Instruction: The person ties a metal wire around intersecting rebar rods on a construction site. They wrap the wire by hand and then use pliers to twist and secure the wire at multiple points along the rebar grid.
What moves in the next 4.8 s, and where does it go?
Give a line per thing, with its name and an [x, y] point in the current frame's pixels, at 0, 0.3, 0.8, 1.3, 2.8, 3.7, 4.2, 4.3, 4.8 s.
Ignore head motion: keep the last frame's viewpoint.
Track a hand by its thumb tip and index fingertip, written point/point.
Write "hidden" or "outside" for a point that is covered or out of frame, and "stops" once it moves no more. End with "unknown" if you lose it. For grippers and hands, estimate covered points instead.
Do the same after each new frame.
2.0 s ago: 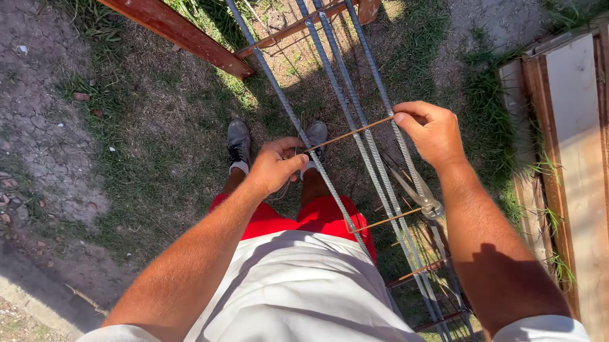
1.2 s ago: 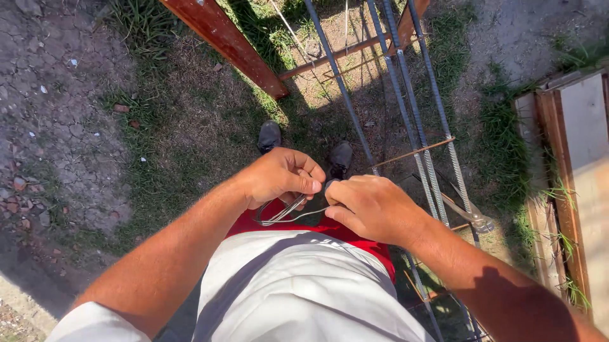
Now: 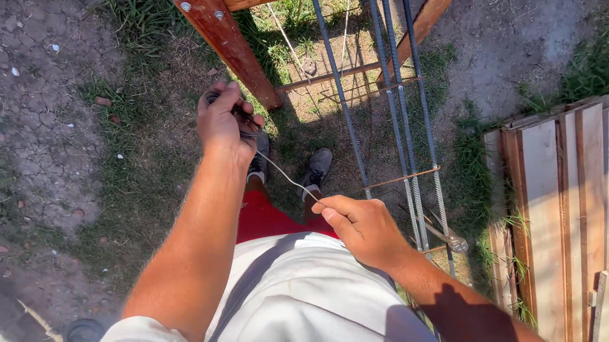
coil of metal tie wire: [242, 122] [320, 177] [289, 139] [274, 104] hidden hidden hidden hidden hidden
left hand: [234, 85]/[222, 88] [317, 160]/[320, 156] [261, 140]/[272, 146] [257, 114]/[272, 113] [352, 105]/[346, 108] [330, 107]/[340, 105] [346, 109]/[343, 109] [346, 111]/[343, 111] [346, 106]/[334, 110]
right hand: [330, 209]/[314, 208] [339, 188]/[330, 190] [333, 122]/[350, 115] [339, 102]/[345, 119] [343, 108]/[351, 123] [337, 104]/[348, 122] [342, 110]/[349, 126] [340, 113]/[346, 126] [355, 93]/[362, 96]

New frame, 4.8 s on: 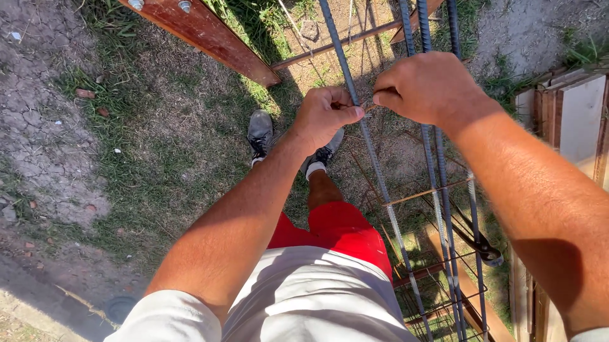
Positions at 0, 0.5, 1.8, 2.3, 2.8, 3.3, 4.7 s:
coil of metal tie wire: hidden hidden [324, 169] [315, 172] [318, 172] [319, 173] [319, 185]
right hand: [374, 96]/[383, 97] [375, 96]/[374, 82] [346, 154]/[330, 164] [351, 120]/[338, 131] [373, 130]/[350, 132] [364, 108]/[352, 125] [379, 118]/[368, 123]

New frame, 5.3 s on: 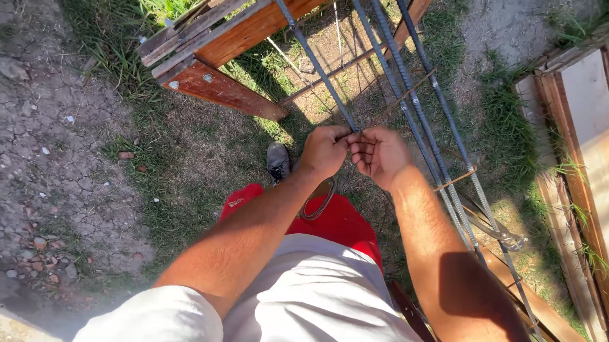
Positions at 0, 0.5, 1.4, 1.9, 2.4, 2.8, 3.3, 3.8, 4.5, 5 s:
coil of metal tie wire: [319, 199] [307, 188] [410, 180] [389, 186] [369, 192] stops
left hand: [347, 133]/[352, 129] [343, 134]/[346, 141] [395, 146]/[375, 140] [381, 162]/[378, 164] [410, 87]/[427, 64] [428, 74]/[418, 72] [427, 84]/[409, 86] [425, 85]/[401, 84] [426, 84]/[421, 72] [361, 106]/[387, 96]
right hand: [364, 133]/[352, 138] [357, 139]/[344, 142] [343, 149]/[337, 149] [337, 137]/[330, 136] [345, 138]/[331, 133] [341, 142]/[325, 135] [343, 143]/[325, 133] [308, 177]/[296, 163] [483, 247]/[484, 251] [504, 237]/[491, 248]

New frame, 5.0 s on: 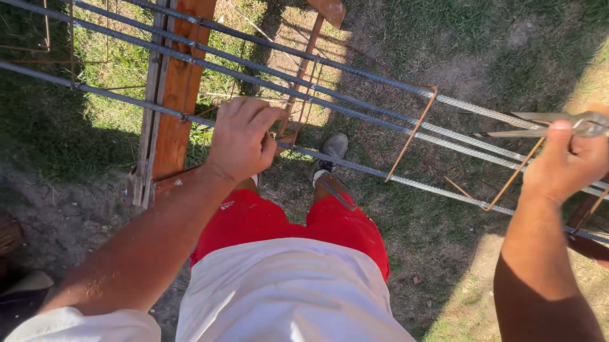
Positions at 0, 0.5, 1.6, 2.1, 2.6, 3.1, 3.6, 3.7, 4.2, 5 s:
long-handled steel pliers: [552, 125] hidden [305, 226] [319, 226] [330, 225] [330, 224] [331, 223] [332, 224] [330, 224] [292, 220]
left hand: [274, 131]/[283, 110] [296, 160]/[301, 140] [305, 161]/[312, 145] [301, 146]/[300, 142] [299, 145]/[297, 139] [299, 144]/[297, 139] [295, 142]/[296, 137] [295, 142]/[295, 138] [305, 150]/[300, 139] [287, 284]/[313, 289]
right hand: [571, 121]/[563, 142] [477, 227]/[484, 240] [292, 190]/[295, 204] [299, 189]/[303, 203] [302, 181]/[306, 196] [304, 181]/[309, 196] [304, 181]/[309, 197] [305, 181]/[309, 197] [303, 182]/[306, 197] [302, 178]/[302, 193]

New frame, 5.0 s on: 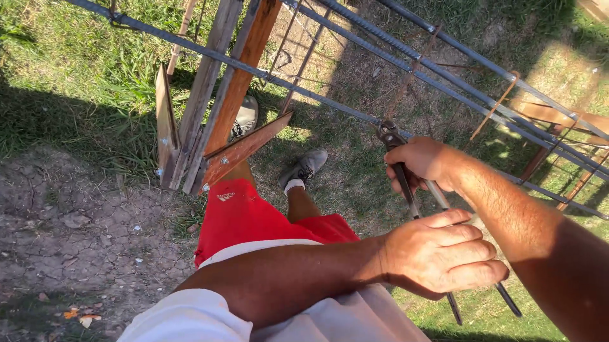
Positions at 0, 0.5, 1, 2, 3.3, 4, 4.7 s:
coil of metal tie wire: hidden hidden hidden [447, 116] hidden [384, 137] [366, 177]
long-handled steel pliers: [428, 201] [437, 201] [418, 198] [424, 201] [424, 200] [428, 204] [424, 225]
left hand: [481, 267]/[503, 269] [465, 280]/[489, 262] [455, 281]/[442, 286] [483, 321]/[463, 297] [483, 323]/[467, 305] [517, 337]/[491, 299] [372, 198]/[368, 199]
right hand: [386, 158]/[390, 173] [381, 149]/[387, 166] [383, 172]/[397, 189] [380, 155]/[391, 162] [379, 171]/[396, 186] [388, 159]/[372, 156] [396, 189]/[392, 196]

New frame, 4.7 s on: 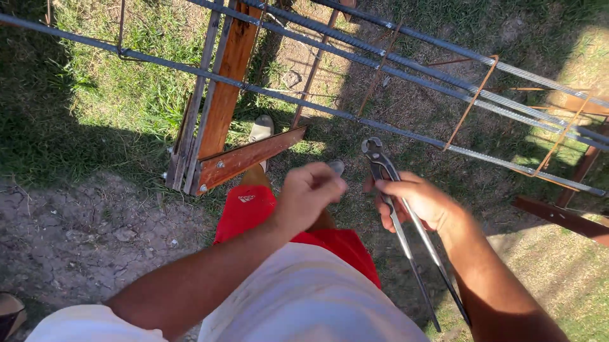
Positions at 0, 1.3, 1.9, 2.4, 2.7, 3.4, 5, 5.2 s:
coil of metal tie wire: [335, 169] [350, 121] hidden hidden hidden hidden hidden hidden
long-handled steel pliers: [407, 219] [359, 227] [425, 209] [444, 178] [440, 167] [441, 160] [410, 132] [410, 132]
left hand: [341, 189]/[339, 191] [354, 129]/[345, 111] [353, 134]/[345, 116] [356, 132]/[344, 119] [350, 133]/[343, 122] [356, 135]/[350, 114] unknown
right hand: [376, 183]/[374, 191] [347, 215]/[348, 222] [408, 217]/[407, 221] [432, 165]/[432, 173] [426, 163]/[427, 171] [431, 162]/[426, 167] [423, 151]/[419, 159] [422, 153]/[418, 158]

